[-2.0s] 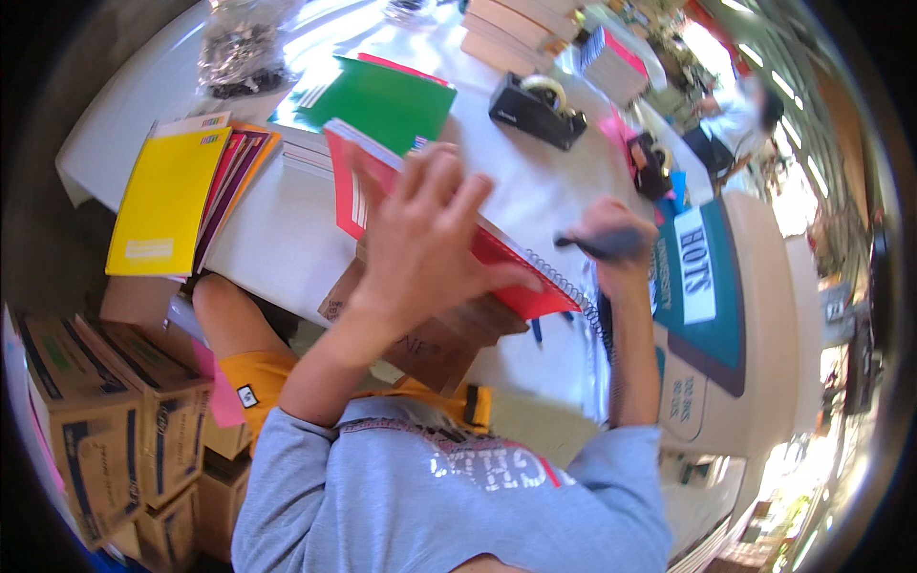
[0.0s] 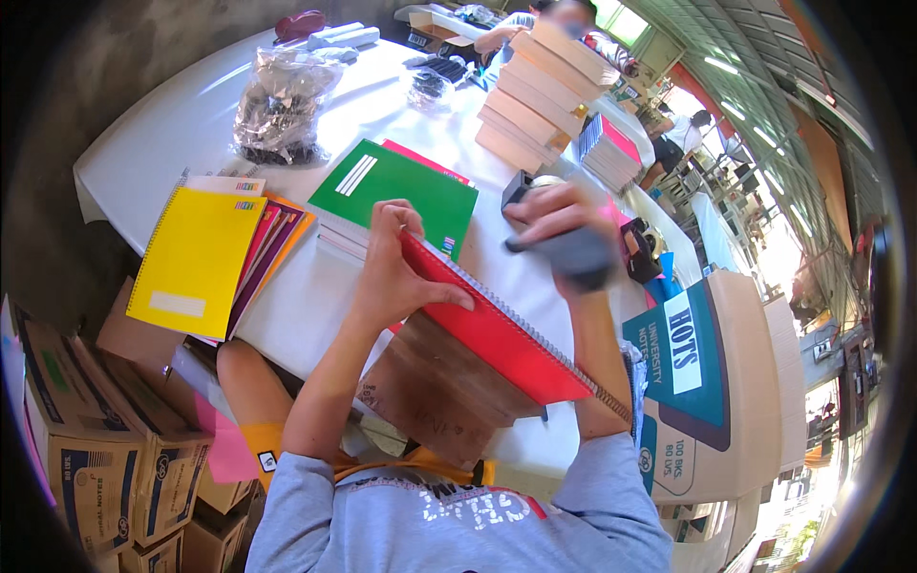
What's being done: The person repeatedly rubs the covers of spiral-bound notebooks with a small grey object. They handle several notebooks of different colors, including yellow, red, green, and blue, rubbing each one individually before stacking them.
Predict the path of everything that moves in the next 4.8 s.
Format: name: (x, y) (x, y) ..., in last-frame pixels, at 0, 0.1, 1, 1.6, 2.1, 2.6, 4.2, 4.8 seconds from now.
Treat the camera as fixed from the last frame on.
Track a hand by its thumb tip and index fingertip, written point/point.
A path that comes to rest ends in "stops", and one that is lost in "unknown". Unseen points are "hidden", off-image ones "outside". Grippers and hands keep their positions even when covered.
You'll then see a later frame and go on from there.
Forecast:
red spiral notebook: (494, 327) (491, 328) (488, 324) (472, 338) (480, 340) (480, 329) (198, 249) (198, 249)
green spiral notebook: (398, 193) (398, 193) (398, 193) (398, 193) (398, 193) (398, 193) (437, 208) (485, 143)
dark grey rubber pad: (573, 255) (516, 271) stops
blue-handled cutting pliers: (545, 414) (545, 414) (545, 414) (583, 381) (556, 464) (521, 473) hidden (559, 396)
black spiral coil: (527, 329) (527, 329) (519, 299) (546, 387) (548, 389) (547, 378) (151, 240) hidden
left hand: (470, 301)/(414, 226) (470, 303)/(412, 227) (433, 237)/(431, 227) (504, 422)/(520, 403) (485, 421)/(532, 399) (488, 404)/(509, 390) (388, 215)/(365, 192) (397, 140)/(417, 119)
right hand: (505, 238)/(501, 223) (497, 255)/(492, 242) (532, 318)/(567, 289) (554, 391)/(571, 374) (519, 472)/(542, 442) (506, 480)/(510, 443) (500, 221)/(504, 217) (562, 194)/(560, 179)

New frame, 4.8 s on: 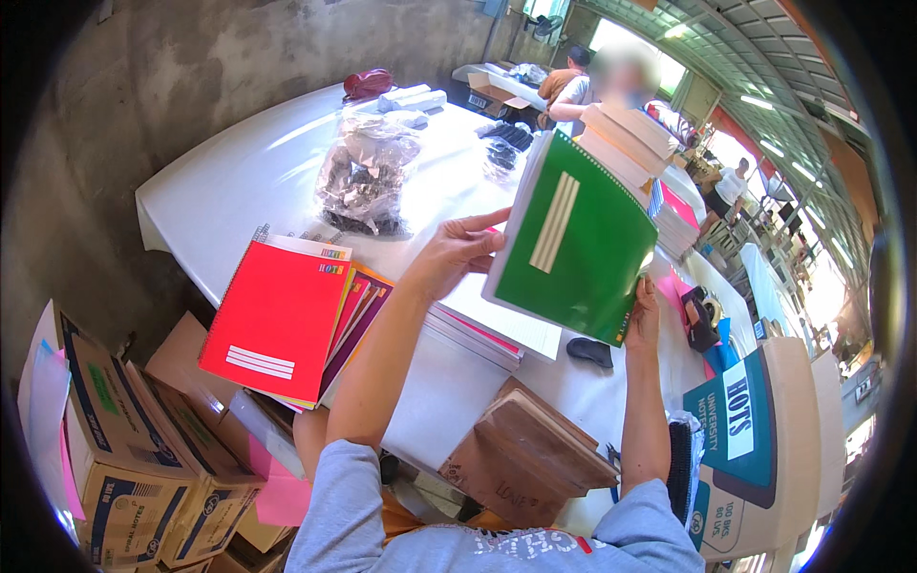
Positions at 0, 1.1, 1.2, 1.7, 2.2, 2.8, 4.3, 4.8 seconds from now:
green spiral notebook: (576, 239) (597, 372) (554, 428) (551, 425) (628, 336) (618, 340) (599, 420) (555, 403)
left hand: (501, 238)/(514, 213) (473, 348)/(461, 272) (446, 383)/(437, 324) (478, 422)/(464, 386) (506, 370)/(503, 339) (498, 386)/(491, 361) (557, 430)/(509, 374) (645, 447)/(637, 431)
right hand: (636, 281)/(634, 265) (662, 407)/(673, 392) (615, 469)/(632, 446) (573, 463)/(593, 441) (667, 390)/(687, 362) (657, 393)/(681, 355) (667, 444)/(675, 435) (684, 436)/(691, 416)

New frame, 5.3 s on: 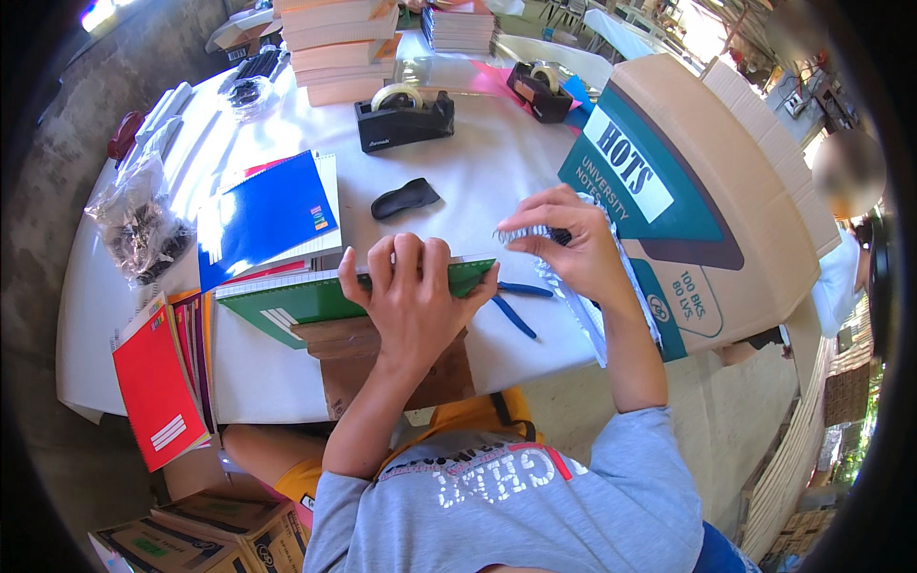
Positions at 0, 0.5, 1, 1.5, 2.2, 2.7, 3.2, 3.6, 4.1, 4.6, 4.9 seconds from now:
green spiral notebook: (344, 298) (350, 299) (321, 323) (327, 318) (322, 322) (328, 303) (358, 301) (358, 294) (361, 291) (373, 294) (375, 297)
dark grey rubber pad: (404, 199) (404, 199) (398, 199) (512, 211) (486, 245) (524, 287) (425, 217) (389, 243) (316, 223) (270, 283) (384, 189)
black spiral coil: (537, 233) (528, 266) (507, 321) (533, 325) (529, 313) (506, 299) (522, 247) (460, 254) (409, 280) (375, 293) (378, 282)
left hand: (487, 265)/(436, 261) (464, 282)/(404, 275) (447, 327)/(393, 328) (455, 316)/(396, 305) (452, 329)/(390, 305) (465, 329)/(373, 253) (363, 304)/(281, 285) (359, 303)/(285, 285) (318, 299)/(224, 277) (316, 305)/(232, 284) (274, 289)/(266, 280)
right hand: (515, 250)/(507, 229) (504, 257)/(490, 240) (443, 224)/(406, 203) (488, 203)/(478, 200) (473, 248)/(463, 248) (474, 284)/(466, 286) (419, 224)/(418, 228) (366, 233)/(351, 236) (328, 224)/(310, 226) (267, 275)/(254, 284) (418, 199)/(402, 170)

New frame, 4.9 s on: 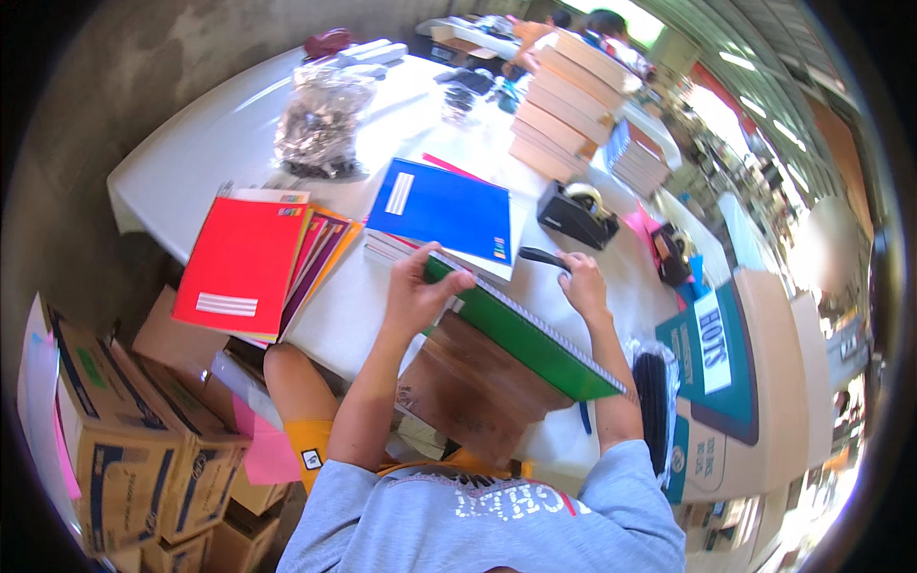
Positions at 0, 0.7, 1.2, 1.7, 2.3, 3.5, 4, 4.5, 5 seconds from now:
green spiral notebook: (516, 332) (487, 352) (499, 350) (503, 345) (222, 266) (252, 259) stops
dark blue spiral notebook: (441, 211) (441, 211) (441, 211) (441, 211) (441, 211) (470, 219) (524, 185) (449, 363) (475, 343)
dark grey rubber pad: (545, 258) (557, 280) stops
blue-handled cutting pliers: (585, 415) (593, 398) (570, 456) (534, 476) (581, 375) (579, 386) stops
black spiral coil: (537, 324) (550, 373) (548, 371) (551, 370) (171, 254) (180, 255) hidden hidden hidden
left hand: (473, 276)/(462, 265) (495, 427)/(532, 410) (502, 427)/(538, 405) (514, 425)/(533, 415) (171, 302)/(170, 300) (429, 219)/(397, 195) (414, 182)/(383, 144) (415, 364)/(365, 298) (429, 366)/(394, 323)
right hand: (560, 280)/(561, 252) (579, 409)/(590, 392) (538, 472)/(554, 444) (536, 469)/(507, 460) (573, 378)/(583, 364) (519, 233)/(522, 232) (599, 212)/(616, 206) (497, 414)/(529, 390) (517, 396)/(550, 370)

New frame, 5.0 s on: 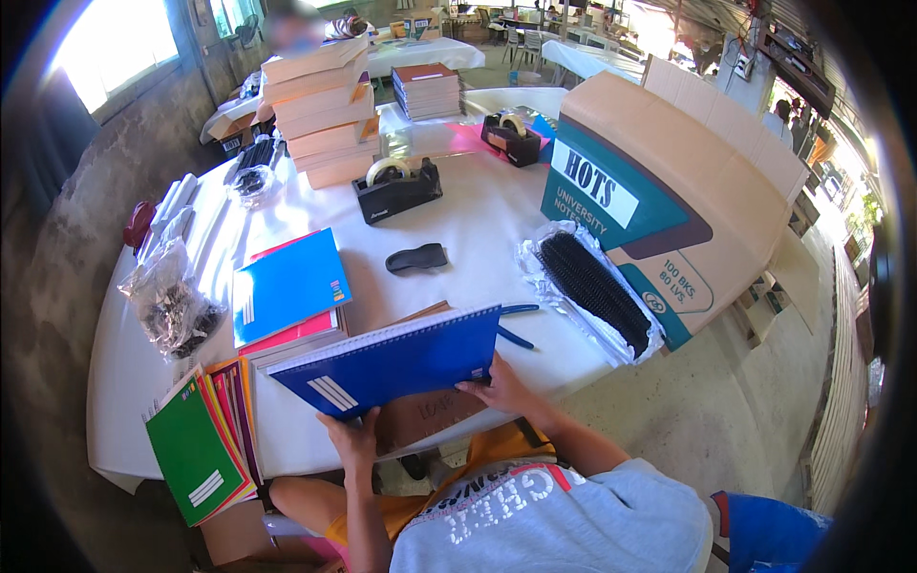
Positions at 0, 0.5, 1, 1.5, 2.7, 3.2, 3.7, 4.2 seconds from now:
dark blue spiral notebook: (394, 361) (330, 248) (349, 295) (360, 353) (358, 348) (357, 346) (351, 328) (358, 343)
black spiral coil: hidden hidden hidden hidden (488, 278) (487, 280) (555, 292) (486, 304)
left hand: (375, 407)/(324, 398) (317, 354)/(293, 342) (327, 380)/(298, 367) (317, 412)/(285, 390) (467, 309)/(423, 311) (466, 303)/(425, 310) (445, 306)/(405, 297) (438, 320)/(383, 316)
right hand: (459, 375)/(469, 332) (422, 266)/(424, 208) (437, 311)/(426, 267) (473, 336)/(473, 289) (490, 285)/(472, 271) (485, 293)/(468, 280) (433, 301)/(438, 280) (456, 306)/(458, 300)

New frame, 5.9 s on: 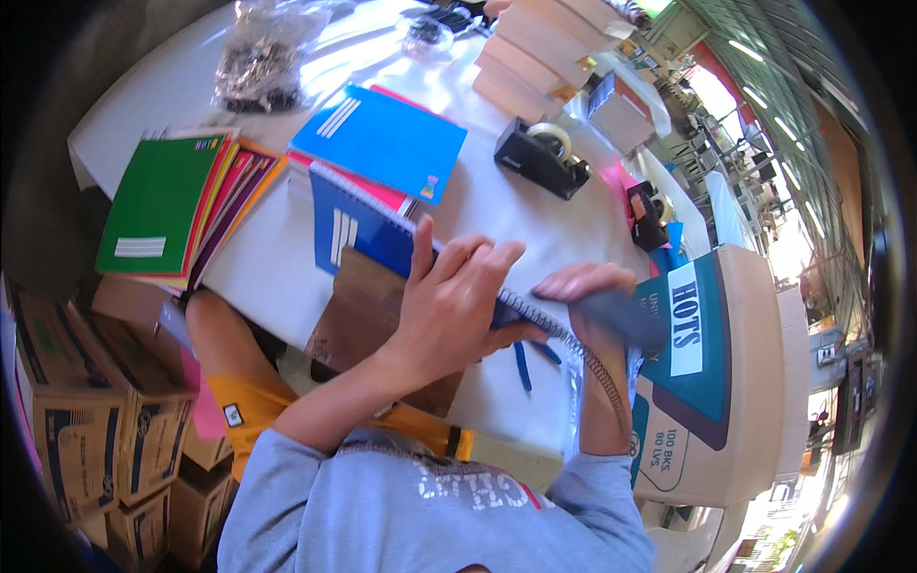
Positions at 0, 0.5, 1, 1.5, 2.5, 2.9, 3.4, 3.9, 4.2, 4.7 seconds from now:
dark blue spiral notebook: (401, 254) (427, 258) (420, 268) (431, 267) (431, 267) (432, 272) (446, 131) (433, 304) (448, 305) (452, 301)
dark grey rubber pad: (619, 315) (520, 241) (511, 209) (549, 238) (392, 222) (451, 165) (488, 195) (519, 223) stops
blue-handled cutting pliers: (530, 358) (530, 358) (530, 358) (530, 358) (530, 358) (530, 358) (530, 358) (524, 425) (505, 434) (464, 450)
black spiral coil: (587, 358) (566, 299) (522, 291) (511, 282) (473, 283) (463, 269) (460, 41) (509, 350) (516, 351) (526, 341)
left hand: (545, 339)/(521, 242) (479, 274)/(419, 214) (459, 264)/(400, 205) (443, 256)/(385, 199) (402, 252)/(327, 176) (362, 199)/(339, 192) (174, 45)/(188, 65) (463, 389)/(476, 377) (444, 381)/(487, 370) (442, 387)/(484, 382)
right hand: (553, 290)/(549, 276) (513, 242)/(507, 234) (514, 210)/(509, 209) (490, 209)/(473, 212) (403, 206)/(381, 198) (476, 176)/(463, 163) (496, 355)/(537, 315) (510, 431)/(527, 403) (479, 447)/(503, 418) (492, 441)/(459, 411)

